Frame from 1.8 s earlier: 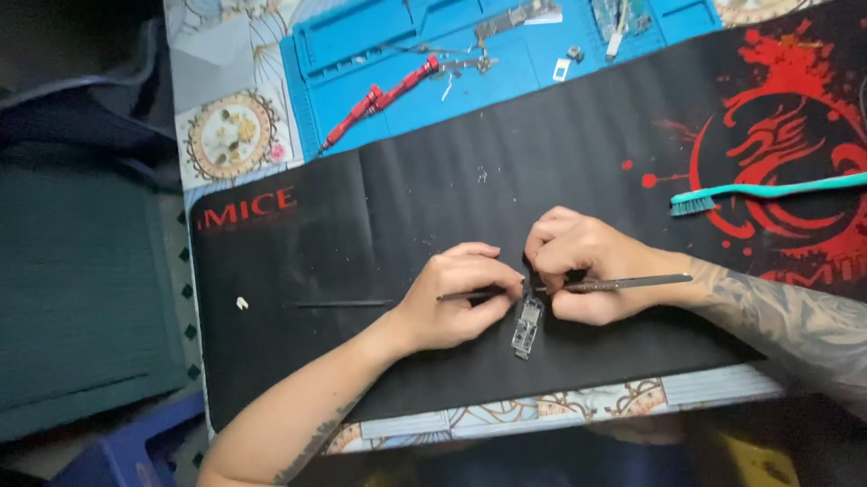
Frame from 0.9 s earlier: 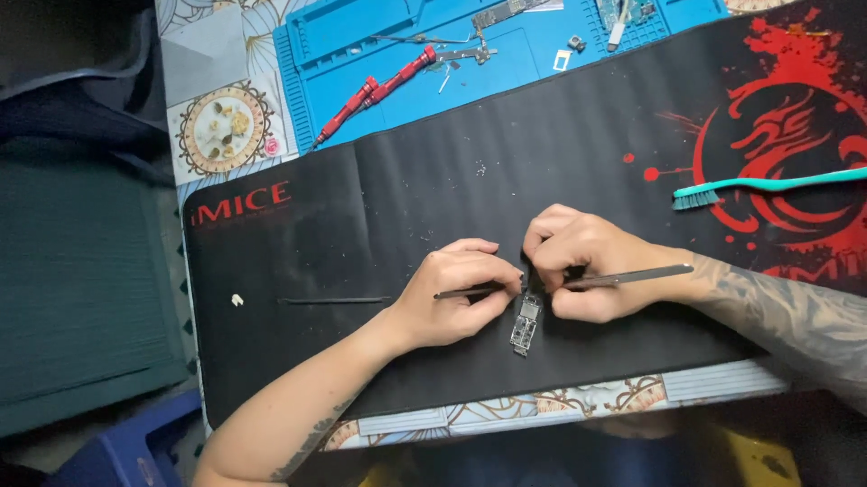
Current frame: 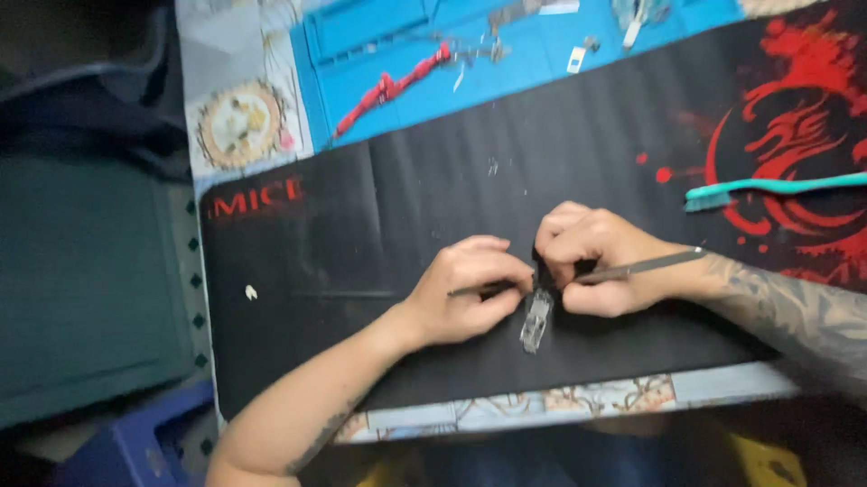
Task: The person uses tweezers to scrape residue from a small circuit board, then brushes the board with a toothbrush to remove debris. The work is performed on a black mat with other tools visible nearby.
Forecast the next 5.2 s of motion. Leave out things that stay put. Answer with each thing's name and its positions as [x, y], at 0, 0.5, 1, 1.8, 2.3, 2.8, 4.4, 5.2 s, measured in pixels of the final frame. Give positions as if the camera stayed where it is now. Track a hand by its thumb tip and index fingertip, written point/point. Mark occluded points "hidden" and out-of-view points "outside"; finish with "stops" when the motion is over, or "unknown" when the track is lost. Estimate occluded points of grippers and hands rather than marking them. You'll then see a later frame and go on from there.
small narrow circuit board: [538, 314] [537, 313] [538, 304] [538, 278] [538, 275] [538, 284] [536, 260] [534, 269]
silver perforated tweezers: [629, 269] [626, 276] [602, 263] [582, 249] [602, 239] [591, 253] hidden [647, 223]
left hand: [519, 287]/[536, 285] [518, 287]/[531, 286] [519, 282]/[522, 283] [519, 287]/[532, 292] [516, 280]/[532, 282] [512, 272]/[526, 273] [517, 267]/[527, 264] [514, 263]/[525, 267]
right hand: [563, 286]/[576, 290] [562, 284]/[574, 292] [551, 295]/[528, 267] [534, 239]/[525, 226] [543, 228]/[534, 221] [539, 245]/[530, 246] outside [567, 260]/[588, 256]

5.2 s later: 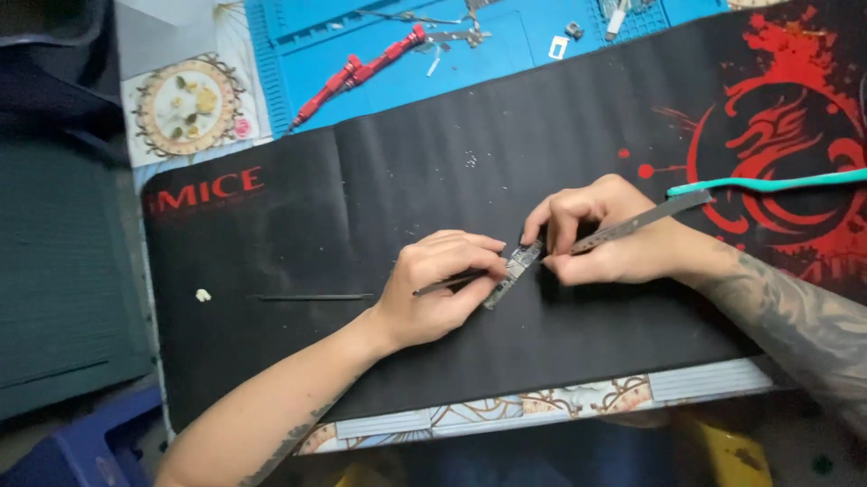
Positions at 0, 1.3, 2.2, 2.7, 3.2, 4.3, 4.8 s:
silver perforated tweezers: [629, 227] [612, 235] [611, 234] [610, 237] stops
right hand: [546, 265]/[568, 261] [541, 255]/[552, 256] [542, 255]/[550, 256] stops

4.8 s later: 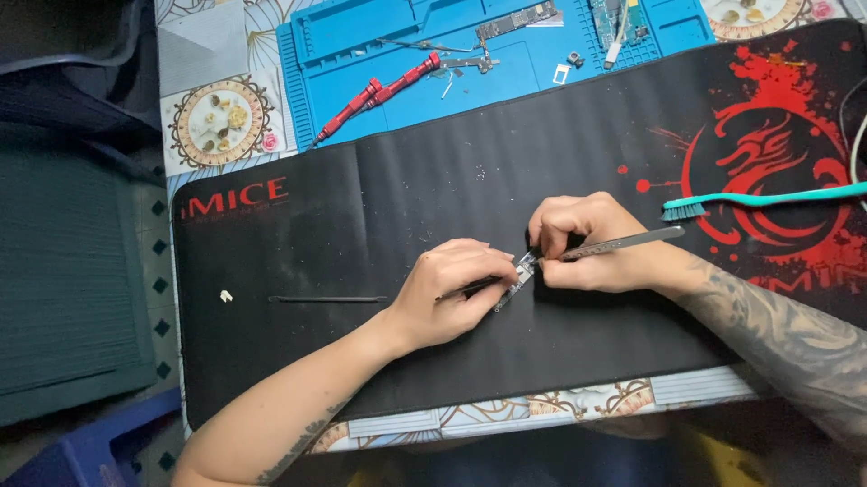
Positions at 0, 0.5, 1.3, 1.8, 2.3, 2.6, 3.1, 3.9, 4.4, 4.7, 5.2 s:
silver perforated tweezers: [610, 245] [612, 243] [618, 237] [613, 242] [617, 238] [616, 238] [614, 243] [616, 242] [633, 221] [624, 223] [608, 233]
thin dark metal hand tool: [469, 288] [469, 288] [469, 288] [469, 289] [469, 289] [468, 288] [468, 289] [471, 288] [470, 289] [449, 272] [471, 292]
left hand: [502, 280]/[520, 278] [503, 280]/[522, 279] [504, 281]/[520, 278] [502, 281]/[521, 279] [503, 281]/[521, 279] [503, 281]/[519, 278] [503, 282]/[520, 277] [501, 282]/[520, 278] [500, 284]/[518, 278] [493, 277]/[501, 267] [507, 290]/[518, 288]
right hand: [542, 263]/[555, 265] [545, 261]/[555, 262] [546, 257]/[559, 260] [546, 262]/[561, 263] [551, 259]/[566, 263] [548, 258]/[561, 263] [546, 262]/[559, 264] [550, 264]/[561, 267] [558, 246]/[573, 244] [551, 251]/[561, 241] [551, 268]/[553, 262]

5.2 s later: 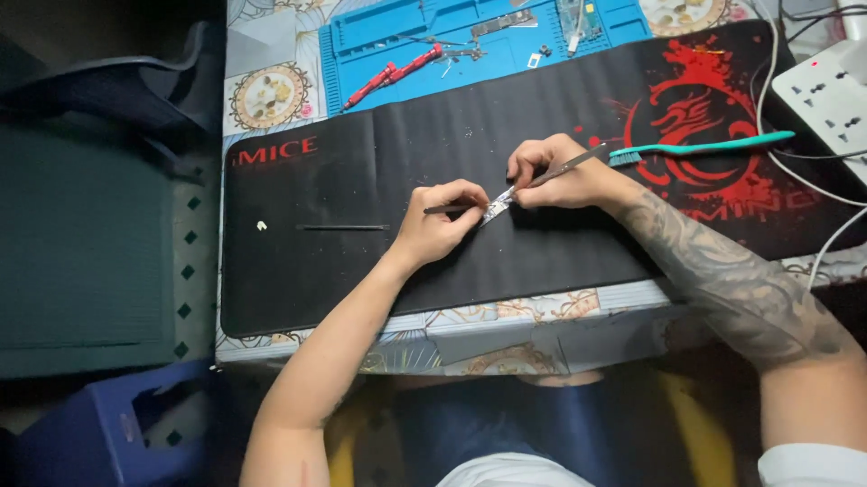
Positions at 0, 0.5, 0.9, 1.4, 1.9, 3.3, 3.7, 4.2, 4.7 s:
small narrow circuit board: [496, 207] [496, 206] [493, 207] [497, 203] [500, 200] [479, 189] [485, 192] [496, 187] [498, 191]
silver perforated tweezers: [561, 169] [566, 166] [566, 170] [572, 164] [578, 155] [528, 159] [539, 160] [574, 143] [570, 154]
thin dark metal hand tool: [452, 208] [451, 209] [451, 211] [452, 210] [452, 210] [455, 251] [457, 250] [448, 229] [450, 227]
left hand: [481, 210]/[488, 205] [478, 208]/[487, 205] [478, 208]/[487, 204] [478, 207]/[487, 203] [477, 208]/[488, 205] [497, 223]/[505, 230] [501, 227]/[508, 231] [488, 213]/[502, 203] [487, 210]/[501, 200]
right hand: [518, 199]/[519, 193] [523, 196]/[523, 190] [523, 196]/[522, 192] [526, 192]/[524, 189] [531, 184]/[530, 181] [496, 158]/[490, 154] [501, 150]/[504, 153] [522, 138]/[511, 133] [519, 179]/[529, 179]

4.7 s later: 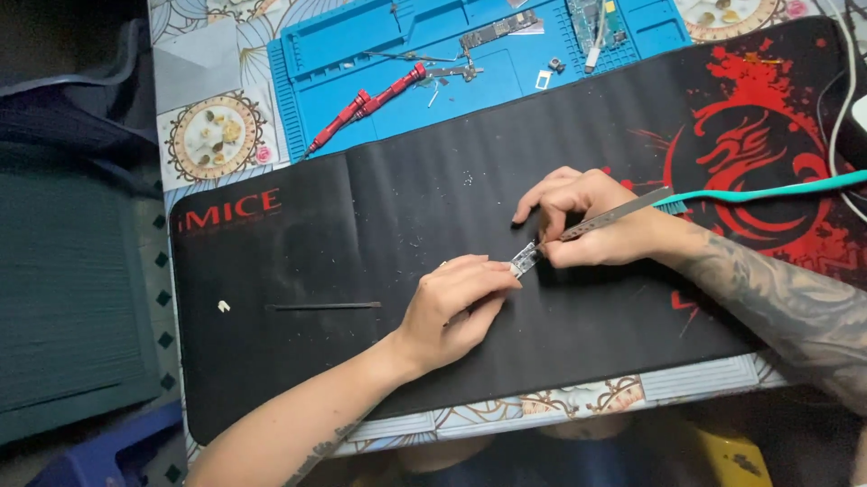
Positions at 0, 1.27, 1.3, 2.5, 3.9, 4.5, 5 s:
small narrow circuit board: [515, 268] [519, 264] [519, 264] [518, 266] [518, 284] stops
silver perforated tweezers: [606, 218] [610, 213] [613, 209] [610, 216] [601, 259] stops
left hand: [502, 291]/[521, 283] [504, 292]/[521, 280] [504, 292]/[520, 280] [503, 292]/[520, 281] [517, 307]/[526, 326] [516, 312]/[528, 326] [512, 316]/[527, 328]
right hand: [540, 248]/[553, 248] [552, 244]/[561, 247] [553, 241]/[562, 244] [550, 244]/[561, 246] [538, 266]/[552, 272] stops

